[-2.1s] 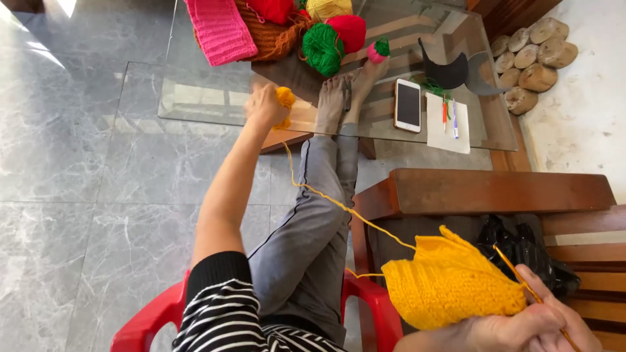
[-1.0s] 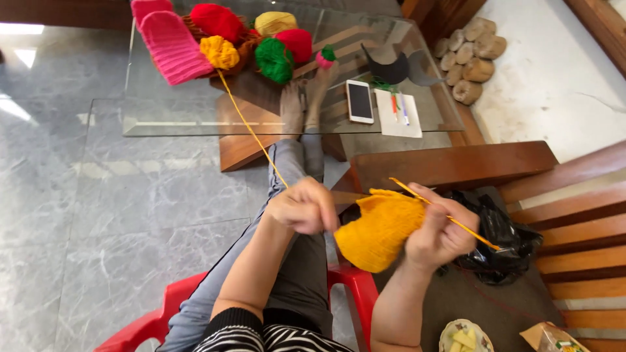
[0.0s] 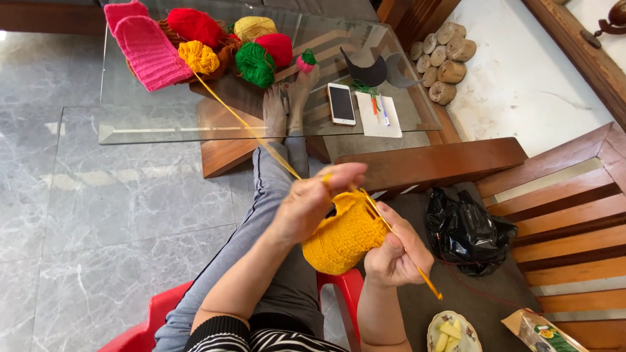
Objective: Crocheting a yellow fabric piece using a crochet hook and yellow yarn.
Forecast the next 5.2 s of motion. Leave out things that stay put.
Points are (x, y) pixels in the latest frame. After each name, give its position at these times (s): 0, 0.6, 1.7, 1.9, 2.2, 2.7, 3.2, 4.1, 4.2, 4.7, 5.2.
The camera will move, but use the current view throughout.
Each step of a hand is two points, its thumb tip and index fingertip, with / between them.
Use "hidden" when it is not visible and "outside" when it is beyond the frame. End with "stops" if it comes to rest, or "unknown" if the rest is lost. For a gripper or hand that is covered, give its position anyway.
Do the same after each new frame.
yellow crocheted fabric piece: (342, 237) (324, 267) (316, 262) (318, 259) (315, 259) (305, 251) (296, 252) (294, 248) (295, 248) (308, 260) (308, 266)
orange crochet hook: (401, 243) (397, 219) (381, 212) (381, 211) (356, 242) (383, 209) (381, 222) (379, 249) (380, 242) (375, 234) (358, 242)
left hand: (323, 187)/(354, 178) (359, 239)/(324, 154) (347, 230)/(324, 157) (344, 228)/(311, 153) (344, 225)/(303, 154) (336, 238)/(332, 173) (323, 234)/(329, 178) (328, 227)/(322, 164) (326, 222)/(322, 168) (336, 225)/(323, 170) (341, 223)/(317, 154)
right hand: (396, 240)/(396, 232) (401, 219)/(387, 213) (387, 212)/(376, 211) (384, 213)/(372, 209) (343, 239)/(346, 230) (398, 210)/(382, 209) (387, 223)/(374, 223) (379, 257)/(370, 243) (383, 237)/(375, 238) (339, 220)/(352, 223) (342, 223)/(340, 224)

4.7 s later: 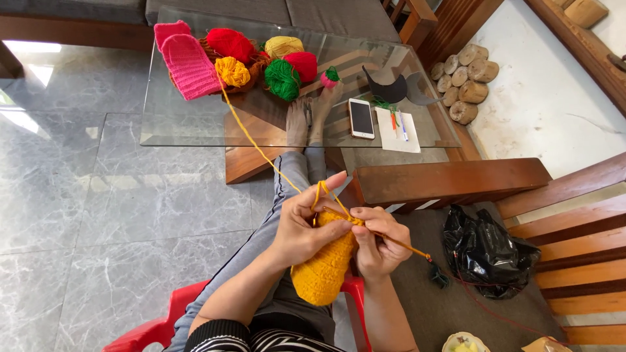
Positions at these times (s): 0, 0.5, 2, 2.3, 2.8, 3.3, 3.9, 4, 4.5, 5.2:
yellow crocheted fabric piece: (323, 259) (323, 265) (319, 270) (334, 265) (325, 263) (309, 268) (295, 279) (297, 279) (314, 270) (294, 279)
orange crochet hook: (389, 239) (372, 245) (403, 226) (378, 231) (394, 239) (406, 249) (408, 240) (410, 240) (412, 238) (406, 242)
left hand: (352, 227)/(341, 174) (357, 225)/(336, 160) (347, 235)/(352, 180) (358, 221)/(341, 165) (349, 221)/(339, 166) (340, 232)/(350, 186) (333, 255)/(362, 226) (332, 257)/(363, 217) (351, 249)/(363, 203) (326, 246)/(357, 217)
right hand: (355, 223)/(367, 227) (358, 226)/(355, 227) (392, 224)/(385, 224) (353, 216)/(356, 211) (377, 230)/(372, 221) (390, 242)/(379, 236) (398, 244)/(385, 242) (398, 242)/(388, 239) (395, 236)/(387, 232) (387, 243)/(379, 238)

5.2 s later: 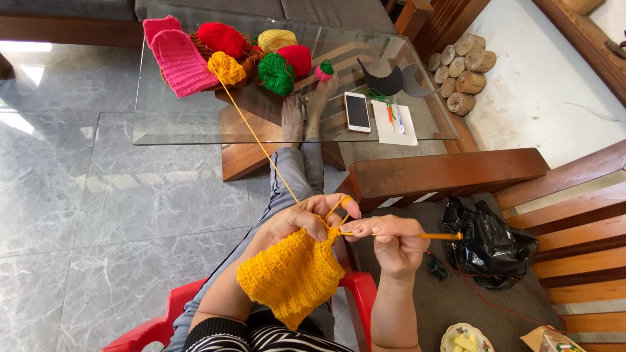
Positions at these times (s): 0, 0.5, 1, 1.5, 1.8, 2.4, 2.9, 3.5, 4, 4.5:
yellow crocheted fabric piece: (291, 274) (325, 255) (356, 255) (335, 249) (336, 252) (325, 248) (328, 243) (320, 252) (325, 255) (318, 256)
orange crochet hook: (402, 235) (383, 211) (408, 207) (389, 238) (405, 210) (406, 214) (378, 242) (401, 243) (384, 232) (390, 229)
left hand: (323, 240)/(354, 211) (358, 226)/(351, 174) (297, 188)/(303, 209) (363, 224)/(335, 153) (360, 226)/(338, 151) (347, 224)/(341, 159) (343, 211)/(326, 161) (343, 223)/(335, 162) (353, 223)/(340, 167) (342, 220)/(328, 160)
right hand: (384, 236)/(376, 231) (363, 204)/(358, 207) (406, 203)/(395, 209) (374, 221)/(377, 218) (409, 209)/(397, 204) (404, 213)/(392, 214) (359, 224)/(360, 218) (391, 235)/(386, 233) (366, 220)/(365, 213) (379, 228)/(366, 217)

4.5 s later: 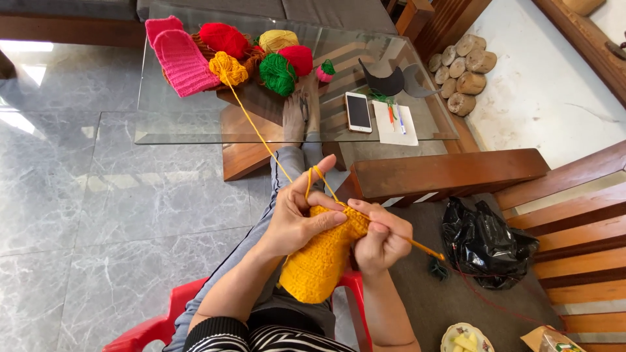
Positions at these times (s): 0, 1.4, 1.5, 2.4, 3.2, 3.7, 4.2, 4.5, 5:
yellow crocheted fabric piece: (320, 256) (326, 260) (325, 258) (307, 263) (291, 273) (326, 253) (340, 254) (326, 256) (321, 259)
orange crochet hook: (391, 230) (402, 235) (391, 240) (408, 241) (398, 227) (381, 212) (391, 208) (396, 221) (402, 209)
left hand: (344, 220)/(330, 160) (360, 233)/(330, 154) (359, 229)/(324, 155) (338, 231)/(343, 171) (327, 241)/(354, 204) (356, 221)/(337, 163) (310, 228)/(339, 161) (361, 227)/(334, 154) (346, 217)/(341, 165)
right hand: (381, 228)/(367, 217) (381, 222)/(374, 220) (371, 225)/(369, 220) (402, 241)/(385, 231) (392, 231)/(377, 229) (371, 204)/(360, 204) (389, 204)/(376, 206) (381, 211)/(373, 206) (402, 207)/(387, 207)

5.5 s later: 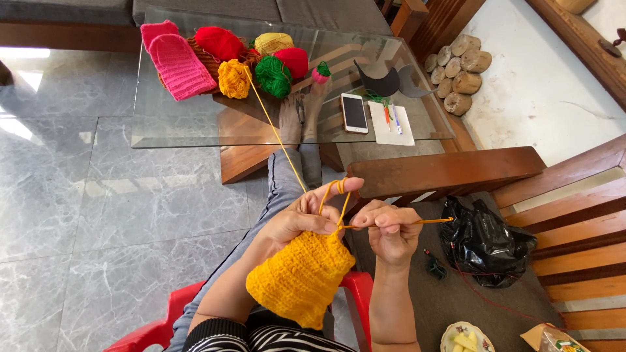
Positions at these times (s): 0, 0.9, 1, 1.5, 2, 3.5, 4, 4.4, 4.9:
yellow crocheted fabric piece: (301, 274) (332, 248) (332, 248) (327, 252) (320, 253) (325, 258) (323, 250) (320, 254) (319, 259)
orange crochet hook: (397, 223) (387, 202) (390, 207) (391, 203) (396, 206) (400, 227) (370, 234) (403, 230) (399, 214)
left hand: (332, 231)/(351, 182) (350, 217)/(325, 151) (348, 216)/(322, 152) (344, 221)/(341, 169) (339, 224)/(339, 176) (347, 218)/(348, 186) (354, 221)/(337, 164) (342, 221)/(337, 175) (340, 222)/(342, 189)
right hand: (394, 227)/(380, 224) (387, 198)/(372, 198) (375, 198)/(365, 197) (396, 201)/(385, 200) (399, 203)/(387, 205) (391, 221)/(376, 219) (355, 220)/(357, 214) (394, 226)/(378, 218) (401, 215)/(386, 215)

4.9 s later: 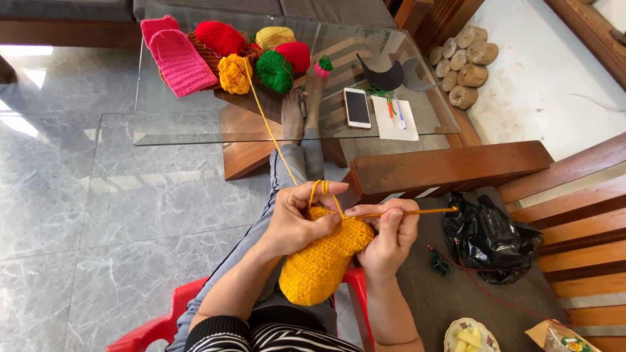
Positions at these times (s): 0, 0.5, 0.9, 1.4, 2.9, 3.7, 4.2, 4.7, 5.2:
yellow crocheted fabric piece: (320, 258) (336, 247) (322, 256) (317, 253) (308, 257) (324, 256) (318, 258) (321, 250) (319, 251)
orange crochet hook: (401, 213) (406, 209) (391, 235) (384, 217) (381, 213) (392, 207) (393, 201) (389, 236) (357, 236)
left hand: (341, 220)/(344, 187) (320, 209)/(319, 212) (355, 219)/(318, 149) (346, 217)/(314, 148) (341, 233)/(343, 179) (346, 221)/(345, 169) (338, 223)/(341, 178) (335, 210)/(337, 185) (347, 211)/(333, 168)
right hand: (403, 214)/(388, 213) (400, 204)/(384, 206) (366, 219)/(362, 213) (370, 212)/(360, 204) (374, 216)/(358, 213) (396, 206)/(382, 201) (401, 199)/(386, 202) (363, 225)/(359, 214) (341, 224)/(348, 214)

